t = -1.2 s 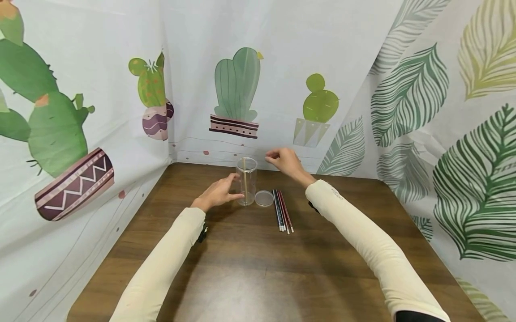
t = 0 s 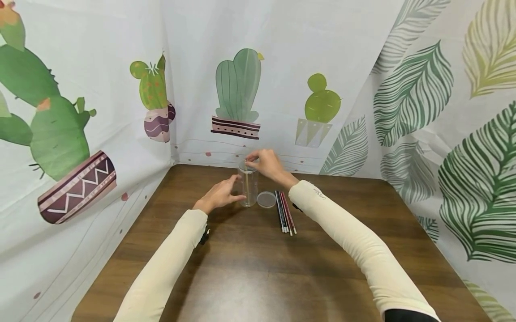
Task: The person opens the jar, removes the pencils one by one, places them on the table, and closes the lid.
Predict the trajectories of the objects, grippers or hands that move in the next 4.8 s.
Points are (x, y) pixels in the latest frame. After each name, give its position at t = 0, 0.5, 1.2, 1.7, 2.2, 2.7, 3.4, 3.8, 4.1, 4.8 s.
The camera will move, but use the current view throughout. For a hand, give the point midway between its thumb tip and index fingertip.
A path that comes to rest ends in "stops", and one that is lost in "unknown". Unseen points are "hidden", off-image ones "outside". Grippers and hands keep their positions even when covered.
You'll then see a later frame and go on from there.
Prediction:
yellow pencil: (247, 182) (248, 182) (251, 174) (254, 162) (257, 150) (265, 140) (287, 162) (294, 178) (295, 190) (295, 206)
right hand: (246, 162) (247, 162) (249, 149) (254, 135) (260, 121) (272, 108) (289, 132) (294, 150) (295, 164) (295, 181)

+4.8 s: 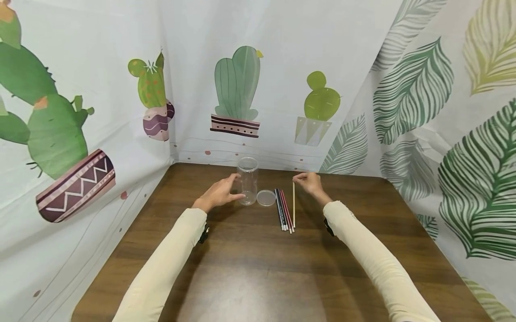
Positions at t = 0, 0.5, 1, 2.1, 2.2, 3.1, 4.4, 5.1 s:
clear round jar lid: (266, 198) (266, 198) (266, 198) (266, 198) (266, 198) (265, 197) (253, 160) (248, 162)
right hand: (294, 180) (290, 186) (286, 189) (284, 188) (283, 186) (264, 197) (250, 160) (246, 162)

